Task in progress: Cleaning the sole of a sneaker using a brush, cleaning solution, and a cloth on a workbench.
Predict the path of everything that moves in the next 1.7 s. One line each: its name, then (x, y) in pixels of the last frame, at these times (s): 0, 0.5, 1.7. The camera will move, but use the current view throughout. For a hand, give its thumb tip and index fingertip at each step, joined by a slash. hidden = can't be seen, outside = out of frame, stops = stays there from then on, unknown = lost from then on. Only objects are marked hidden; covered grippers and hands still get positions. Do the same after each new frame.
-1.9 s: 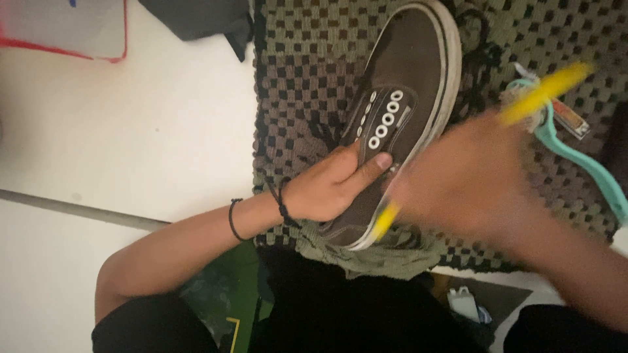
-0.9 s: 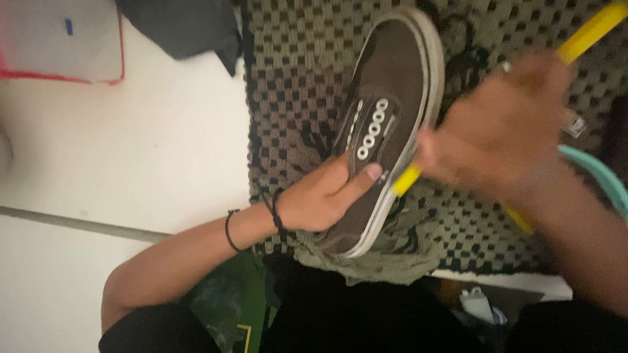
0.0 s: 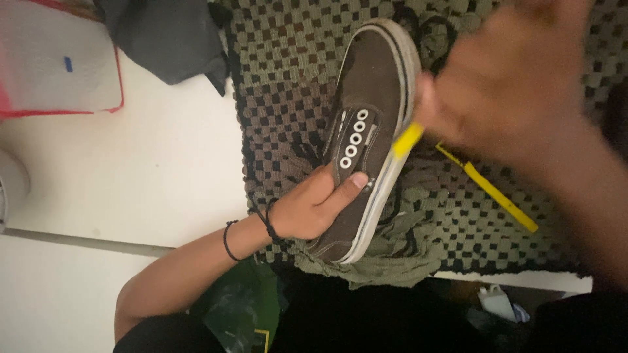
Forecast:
yellow long-handled brush: (491, 65) (495, 87) (453, 146)
left hand: (362, 179)/(381, 170) (354, 178)/(370, 165) (347, 174)/(365, 156)
right hand: (414, 98)/(453, 116) (433, 112)/(467, 128) (394, 175)/(420, 182)

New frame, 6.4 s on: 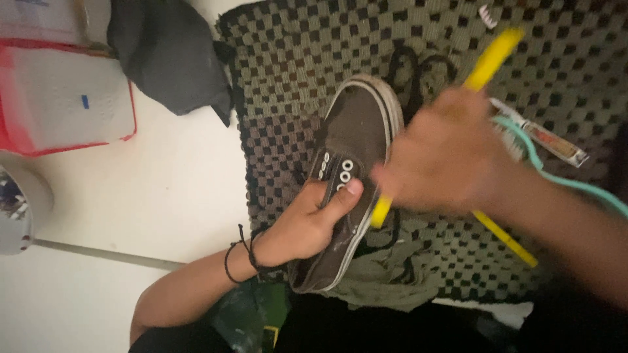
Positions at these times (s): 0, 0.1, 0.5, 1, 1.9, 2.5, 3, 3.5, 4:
dark canvas sneaker with white sole: (351, 178) (350, 180) (351, 179) (346, 181) (351, 203) (350, 198) (352, 194) (356, 204) (363, 206)
yellow long-handled brush: (444, 127) (470, 96) (437, 151) (447, 148) (470, 135) (496, 106) (504, 86) (495, 86) (505, 98)
left hand: (357, 186)/(323, 213) (358, 187)/(324, 213) (351, 185)/(336, 209) (346, 184)/(334, 212) (324, 214)/(329, 208) (331, 218)/(340, 197) (330, 212)/(342, 195) (345, 208)/(342, 218) (363, 207)/(334, 227)
right hand: (378, 154)/(421, 165) (398, 120)/(440, 135) (372, 176)/(403, 183) (381, 167)/(411, 178) (409, 158)/(435, 163) (412, 145)/(462, 163) (439, 122)/(506, 78) (438, 115)/(492, 106) (426, 124)/(468, 149)

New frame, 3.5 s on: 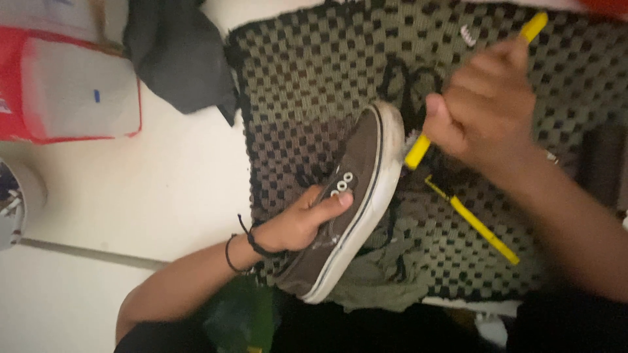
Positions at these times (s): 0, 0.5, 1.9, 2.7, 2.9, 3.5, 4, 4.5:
dark canvas sneaker with white sole: (351, 200) (359, 200) (368, 202) stops
yellow long-handled brush: (475, 90) (483, 99) (496, 108) (489, 161) (515, 108) (465, 103) (460, 88) (502, 99)
left hand: (342, 204)/(338, 213) (359, 200)/(332, 220) (376, 212)/(339, 231) (375, 211)/(342, 228) (372, 213)/(343, 228) (371, 220)/(335, 239) (373, 223)/(336, 241) (366, 211)/(363, 220)
right hand: (425, 116)/(472, 108) (414, 123)/(452, 145) (415, 155)/(447, 155) (451, 169)/(464, 181) (444, 140)/(480, 159) (407, 130)/(444, 130) (402, 131)/(434, 142) (430, 140)/(477, 155)

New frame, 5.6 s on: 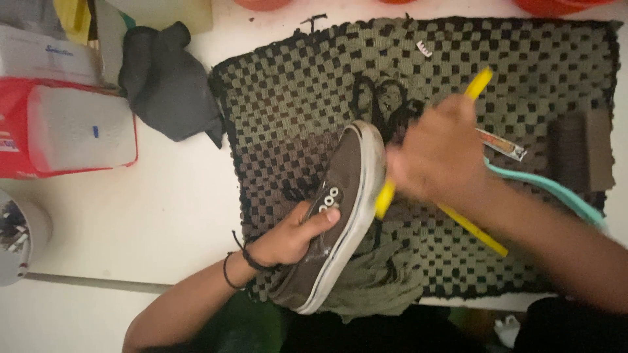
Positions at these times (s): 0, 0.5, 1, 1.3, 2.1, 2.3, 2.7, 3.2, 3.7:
dark canvas sneaker with white sole: (339, 214) (333, 202) (372, 233) (370, 317) (236, 237) (283, 164) (325, 192) (199, 245) (258, 189)
yellow long-handled brush: (434, 141) (463, 102) stops
olive green cloth: hidden outside outside hidden (333, 338) outside hidden (347, 328) outside
left hand: (333, 218)/(329, 226) (322, 221)/(330, 199) (358, 285)/(351, 281) outside/(353, 329) (151, 276)/(214, 213) (262, 222)/(244, 191) (330, 240)/(328, 228) (115, 258)/(121, 208) (268, 197)/(236, 202)
right hand: (392, 141)/(424, 159) (580, 126)/(603, 79) unknown

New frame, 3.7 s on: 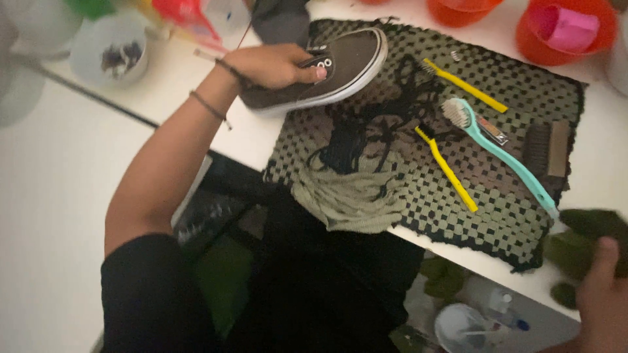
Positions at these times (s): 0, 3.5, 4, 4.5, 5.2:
dark canvas sneaker with white sole: (322, 71) (326, 102) stops
yellow long-handled brush: (465, 86) (452, 66) (435, 49) (432, 70) (439, 58)
left hand: (328, 73)/(299, 81) (356, 108)/(326, 117) (356, 111)/(325, 119) (354, 113)/(324, 117) (353, 113)/(320, 115)
right hand: (614, 240)/(583, 219) (426, 73)/(443, 87) (395, 65)/(413, 73) (395, 76)/(414, 89) (401, 66)/(420, 76)

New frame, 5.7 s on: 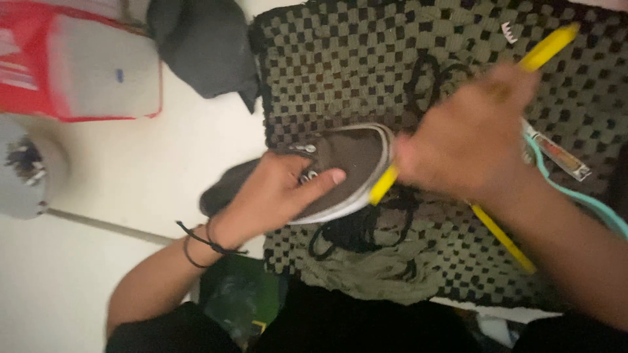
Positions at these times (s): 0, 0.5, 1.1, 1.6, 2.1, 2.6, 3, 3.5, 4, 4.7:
dark canvas sneaker with white sole: (314, 176) (333, 197) (337, 208) (333, 210) (330, 202) (336, 200) (335, 202) (332, 197) (336, 207) (342, 222)
yellow long-handled brush: (473, 112) (478, 158) (546, 128) (498, 153) (469, 167) (482, 161) (479, 161) (477, 173) (514, 143) (519, 108)
left hand: (337, 172)/(294, 191) (343, 193)/(313, 221) (349, 207)/(319, 233) (342, 203)/(312, 228) (342, 195)/(314, 221) (352, 196)/(315, 223) (349, 194)/(316, 221) (341, 187)/(311, 217) (347, 207)/(315, 232) (360, 230)/(316, 241)
right hand: (405, 139)/(430, 144) (531, 108)/(573, 96) (457, 143)/(501, 171) (449, 149)/(488, 154) (524, 115)/(540, 112) (411, 173)/(437, 184) (419, 168)/(463, 140) (462, 137)/(494, 167) (443, 181)/(463, 188) (451, 155)/(496, 160)

